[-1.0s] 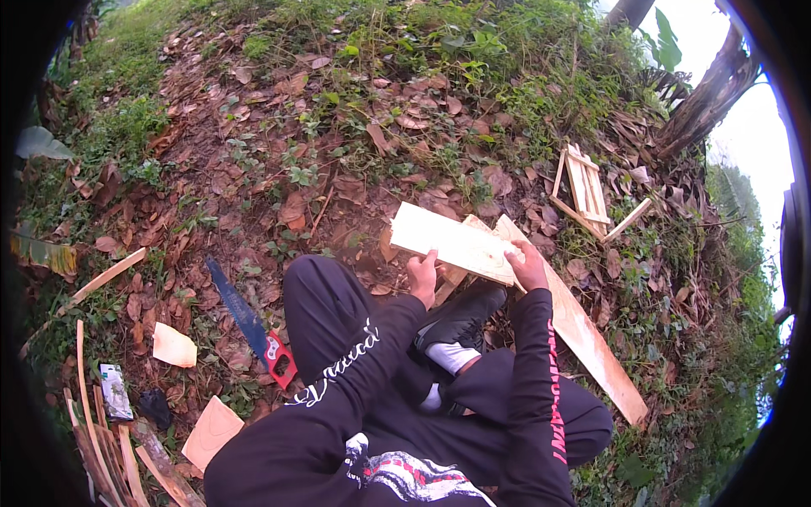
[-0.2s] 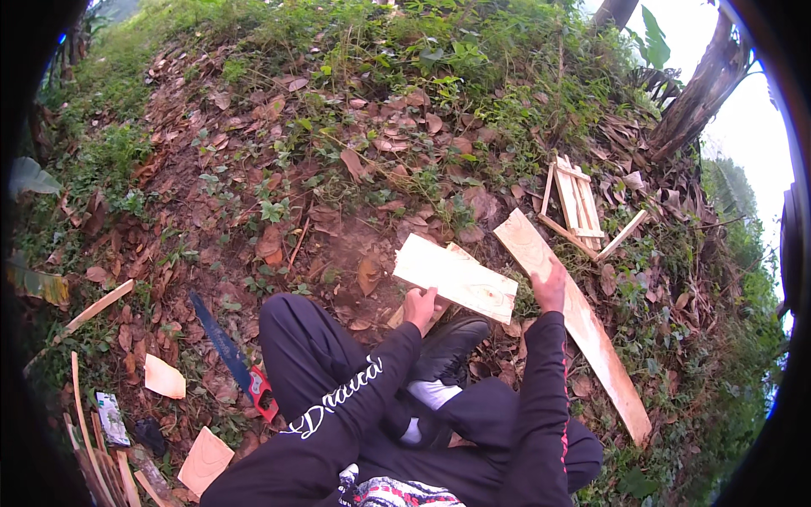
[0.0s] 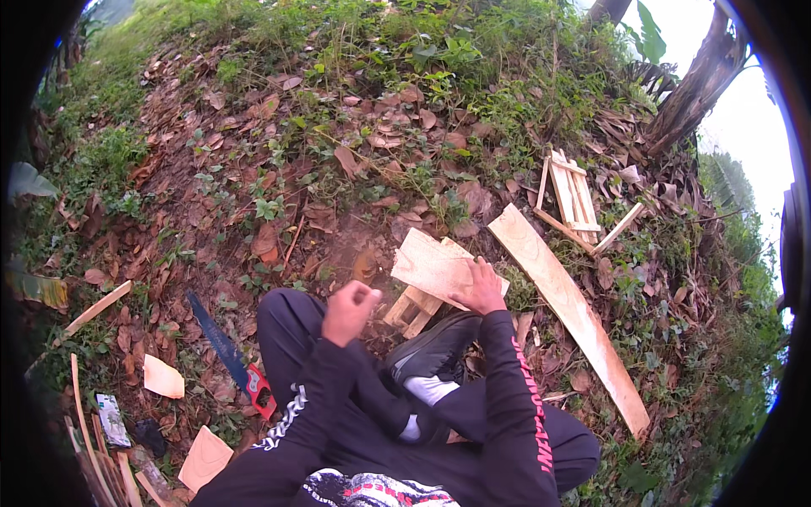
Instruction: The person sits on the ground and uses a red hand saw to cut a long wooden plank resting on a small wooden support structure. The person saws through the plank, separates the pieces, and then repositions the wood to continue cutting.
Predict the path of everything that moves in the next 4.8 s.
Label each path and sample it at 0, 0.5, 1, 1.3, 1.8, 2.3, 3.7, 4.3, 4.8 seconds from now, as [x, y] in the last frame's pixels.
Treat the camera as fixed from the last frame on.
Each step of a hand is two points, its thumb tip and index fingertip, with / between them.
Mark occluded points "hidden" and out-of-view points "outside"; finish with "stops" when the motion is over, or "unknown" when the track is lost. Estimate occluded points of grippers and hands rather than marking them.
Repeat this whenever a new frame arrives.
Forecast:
short wide wooden board: [447, 271] [451, 269] [456, 275] [464, 278] [488, 276] [483, 297] [479, 276] stops
red-handled hand saw: [232, 361] [231, 366] [227, 365] [235, 368] [220, 365] [194, 286] [412, 278] [413, 287] [403, 288]
left hand: [376, 292]/[369, 298] [250, 386]/[235, 382] [258, 402]/[242, 397] [274, 417]/[268, 411] [256, 408]/[253, 406] [212, 369]/[224, 374] [413, 319]/[408, 331] [413, 328]/[403, 340] [407, 323]/[394, 336]
right hand: [456, 295]/[475, 259] [439, 296]/[477, 262] [436, 307]/[473, 263] [449, 304]/[470, 263] [494, 259]/[496, 258] [485, 238]/[481, 232] [489, 229]/[488, 242] stops

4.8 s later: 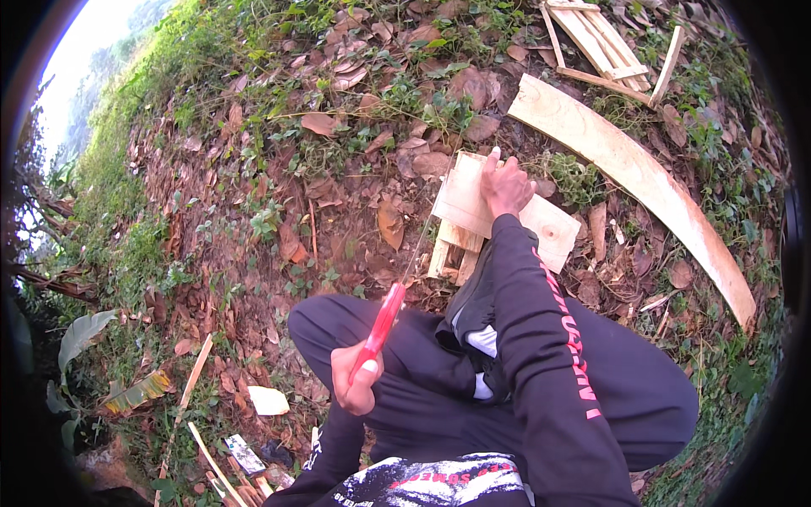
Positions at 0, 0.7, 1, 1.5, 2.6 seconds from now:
short wide wooden board: [504, 210] [505, 209] [502, 212] [519, 222] [608, 360]
red-handled hand saw: [404, 279] [433, 202] [423, 217] [368, 254] [546, 280]
left hand: [372, 369]/[371, 377] [399, 281]/[396, 300] [389, 293]/[387, 312] [316, 345]/[333, 344] [442, 367]/[444, 370]
right hand: [496, 152]/[507, 169] [493, 150]/[505, 168] [494, 147]/[504, 165] [506, 163]/[520, 173] [582, 348]/[584, 340]

